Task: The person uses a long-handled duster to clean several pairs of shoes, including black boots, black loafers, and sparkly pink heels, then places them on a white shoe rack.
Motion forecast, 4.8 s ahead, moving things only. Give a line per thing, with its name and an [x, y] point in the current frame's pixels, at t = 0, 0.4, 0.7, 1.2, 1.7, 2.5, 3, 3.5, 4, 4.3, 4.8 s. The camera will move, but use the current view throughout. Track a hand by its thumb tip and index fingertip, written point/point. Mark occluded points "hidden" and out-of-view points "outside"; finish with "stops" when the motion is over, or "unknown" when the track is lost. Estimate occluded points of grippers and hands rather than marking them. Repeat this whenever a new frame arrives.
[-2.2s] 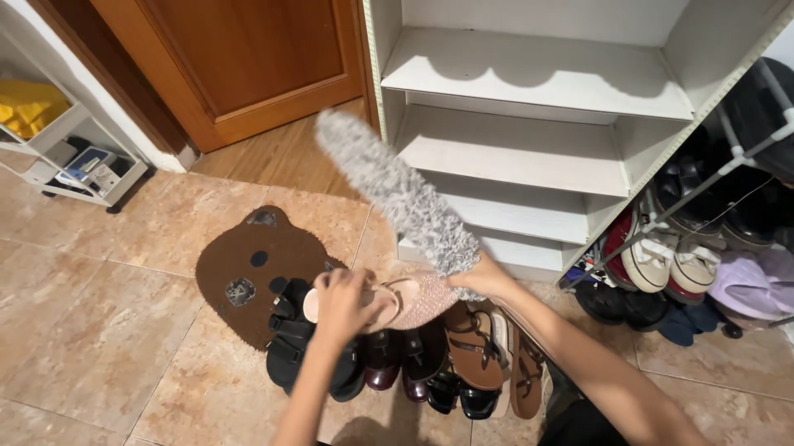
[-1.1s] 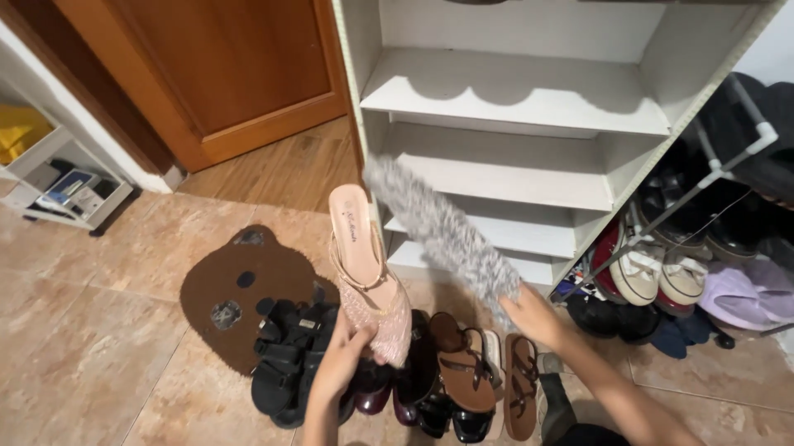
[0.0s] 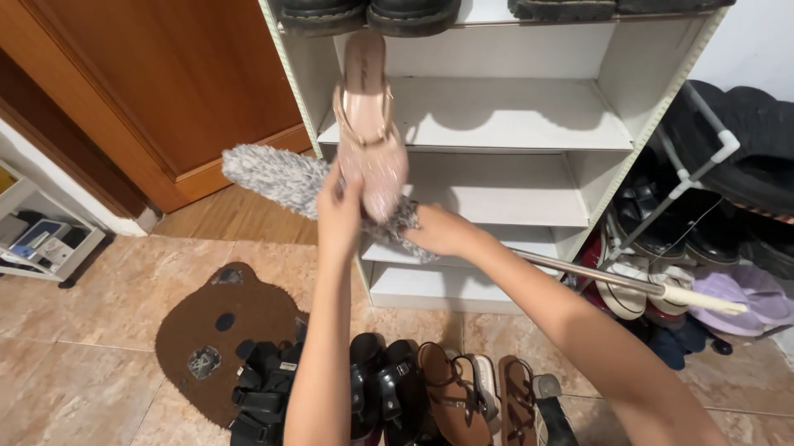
gray fluffy long-handled duster: [310, 188] [372, 182] [371, 179] [370, 179] [313, 169] [378, 199] [556, 295] [643, 372] outside outside [772, 386]
sparkly pink pointed heel: [368, 134] [361, 98] [356, 100] [360, 101] [358, 98] [374, 76] stops
left hand: [360, 174]/[351, 150] [341, 118]/[332, 111] [335, 120]/[328, 115] [338, 111]/[333, 116] [373, 133]/[338, 109] [441, 220]/[432, 195] [540, 288]/[553, 275] [616, 385]/[624, 375] outside outside [629, 432]/[676, 437]
right hand: [396, 232]/[396, 222] [388, 196]/[395, 192] [384, 191]/[395, 185] [382, 189]/[390, 184] [384, 186]/[396, 181] [441, 235]/[441, 229] [571, 319]/[572, 302] [687, 443]/[685, 422] outside outside outside

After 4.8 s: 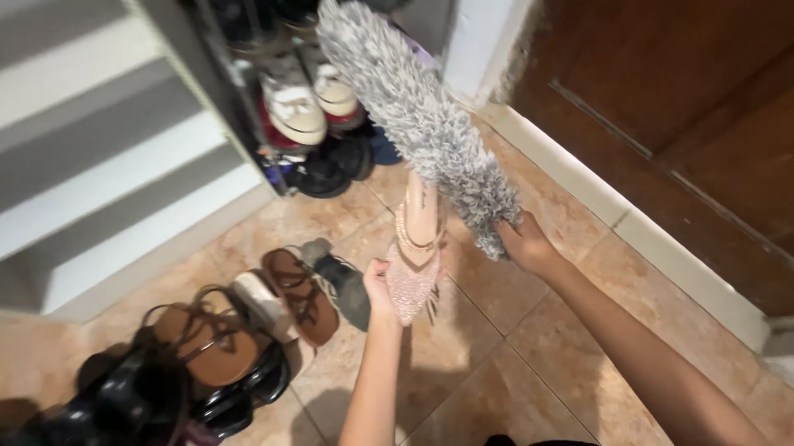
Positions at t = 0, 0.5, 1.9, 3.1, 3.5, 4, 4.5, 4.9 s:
gray fluffy long-handled duster: [440, 149] [234, 141] outside outside outside outside outside outside
sparkly pink pointed heel: [416, 248] [157, 333] outside outside outside outside outside outside
left hand: [384, 261]/[419, 235] [198, 265]/[260, 228] outside outside outside/[18, 312] [4, 337]/[62, 304] outside/[23, 302] outside/[47, 298]
right hand: [499, 221]/[491, 222] [333, 191]/[318, 164] [92, 251]/[77, 202] [47, 324]/[59, 297] [34, 322]/[14, 293] [84, 257]/[102, 228] [96, 227]/[111, 205] [128, 210]/[125, 189]

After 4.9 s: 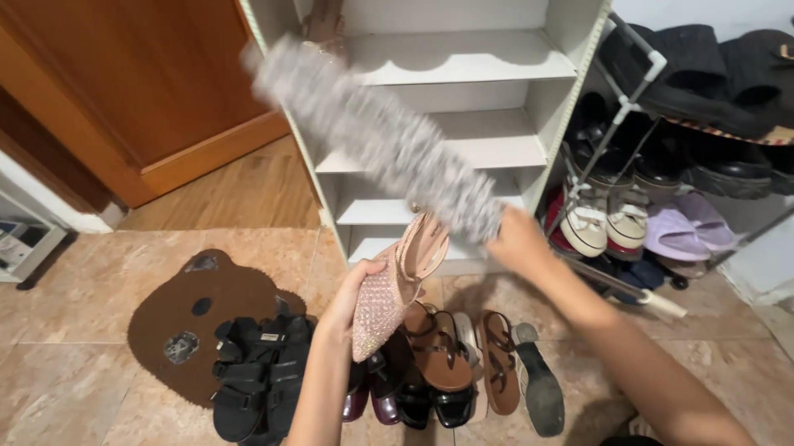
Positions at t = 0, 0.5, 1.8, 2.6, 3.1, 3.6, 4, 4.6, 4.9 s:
gray fluffy long-handled duster: [416, 161] [444, 184] [378, 203] [445, 180] [474, 259] [442, 242] [400, 182] [382, 171] [381, 168]
sparkly pink pointed heel: [397, 282] [397, 284] [399, 293] [427, 284] [401, 229] [403, 177] [373, 107] [369, 95] [371, 87]
left hand: [380, 263]/[407, 250] [398, 282]/[405, 247] [382, 266]/[402, 265] [407, 264]/[444, 252] [365, 230]/[412, 209] [384, 197]/[396, 167] [370, 132]/[375, 111] [359, 107]/[365, 97] [349, 103]/[335, 95]
right hand: [477, 228]/[478, 213] [501, 245]/[501, 236] [458, 282]/[457, 265] [496, 246]/[505, 238] [519, 305]/[528, 291] [469, 260]/[480, 249] [392, 186]/[430, 198] [367, 141]/[409, 166] [359, 134]/[396, 147]

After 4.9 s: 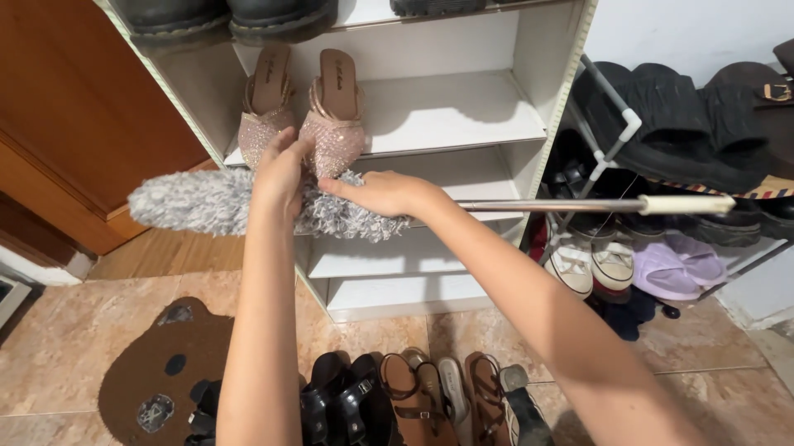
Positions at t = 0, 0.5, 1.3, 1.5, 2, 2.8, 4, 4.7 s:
gray fluffy long-handled duster: [354, 217] [355, 212] [348, 229] [377, 261] [556, 336] [638, 399] [471, 340] [455, 385]
sparkly pink pointed heel: [335, 118] [336, 108] [330, 64] stops
beige strappy sandal: outside outside outside outside outside outside [597, 354] [565, 372]
left hand: [309, 139]/[294, 127] [318, 144]/[306, 140] [310, 158]/[311, 159] [349, 179]/[352, 182] [573, 288]/[574, 289] outside [513, 338]/[535, 338] [501, 343]/[537, 361]
right hand: [321, 184]/[370, 186] [329, 173]/[370, 193] [337, 216]/[349, 220] [386, 267]/[376, 258] [572, 368]/[576, 350] outside [608, 430]/[600, 395] [564, 432]/[544, 415]

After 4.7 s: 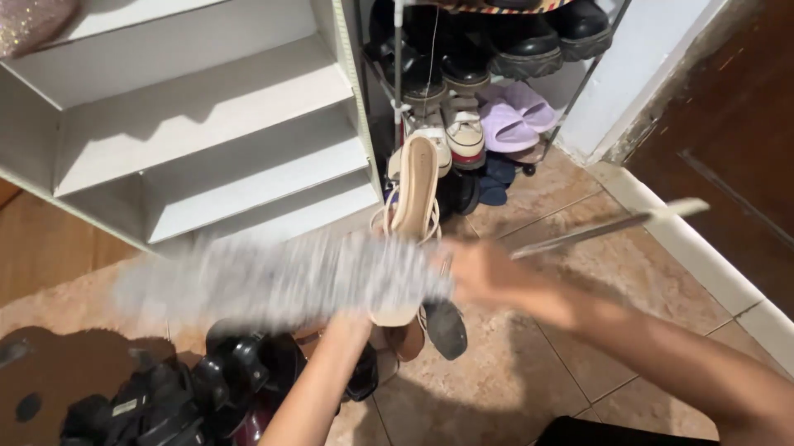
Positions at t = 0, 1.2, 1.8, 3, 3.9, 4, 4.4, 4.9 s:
gray fluffy long-handled duster: [335, 279] [361, 169] [299, 291] [371, 83] [373, 117] [393, 68] [418, 90] [444, 66]
beige strappy sandal: [409, 225] [395, 232] [392, 192] [373, 222] [394, 236] [401, 234] [408, 230] [416, 231]
left hand: [375, 233]/[411, 237] [370, 218]/[400, 221] [358, 194]/[399, 198] [345, 199]/[386, 198] [377, 205]/[410, 206] [382, 209]/[409, 205] [411, 254]/[411, 200] [412, 242]/[412, 201]
right hand: [435, 277]/[413, 270] [458, 205]/[456, 184] [442, 271]/[421, 247] [444, 168]/[433, 137] [456, 187]/[454, 161] [468, 160]/[464, 138] [494, 179]/[493, 153] [483, 159]/[475, 144]

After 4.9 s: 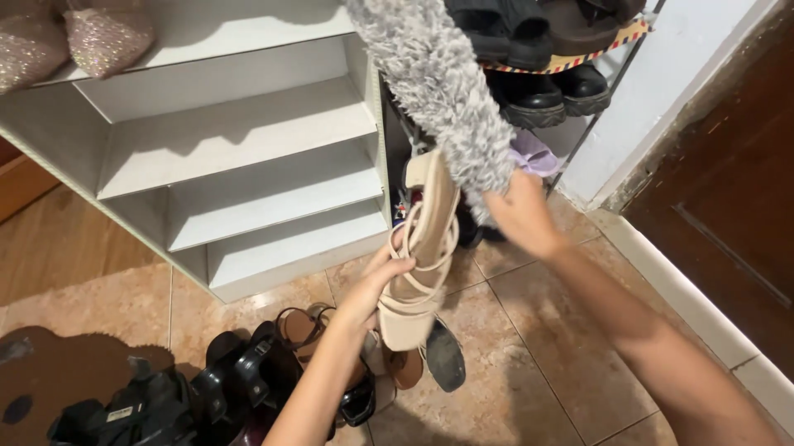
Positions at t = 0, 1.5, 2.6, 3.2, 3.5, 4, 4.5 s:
gray fluffy long-handled duster: [453, 105] [333, 301] [269, 200] [228, 211] [224, 205] [185, 133] [182, 105]
beige strappy sandal: [418, 251] [381, 230] [361, 264] [332, 246] [338, 173] [293, 23] [285, 7]
left hand: [413, 262]/[416, 224] [369, 235]/[368, 213] [344, 251]/[353, 241] [303, 243]/[319, 245] [253, 226]/[271, 197] [223, 157]/[243, 131] [217, 118]/[223, 120]
right hand: [483, 191]/[477, 176] [464, 300]/[434, 274] [374, 298]/[361, 265] [382, 280]/[371, 253] [403, 212]/[388, 191] [344, 64]/[335, 76] [323, 36]/[316, 53]

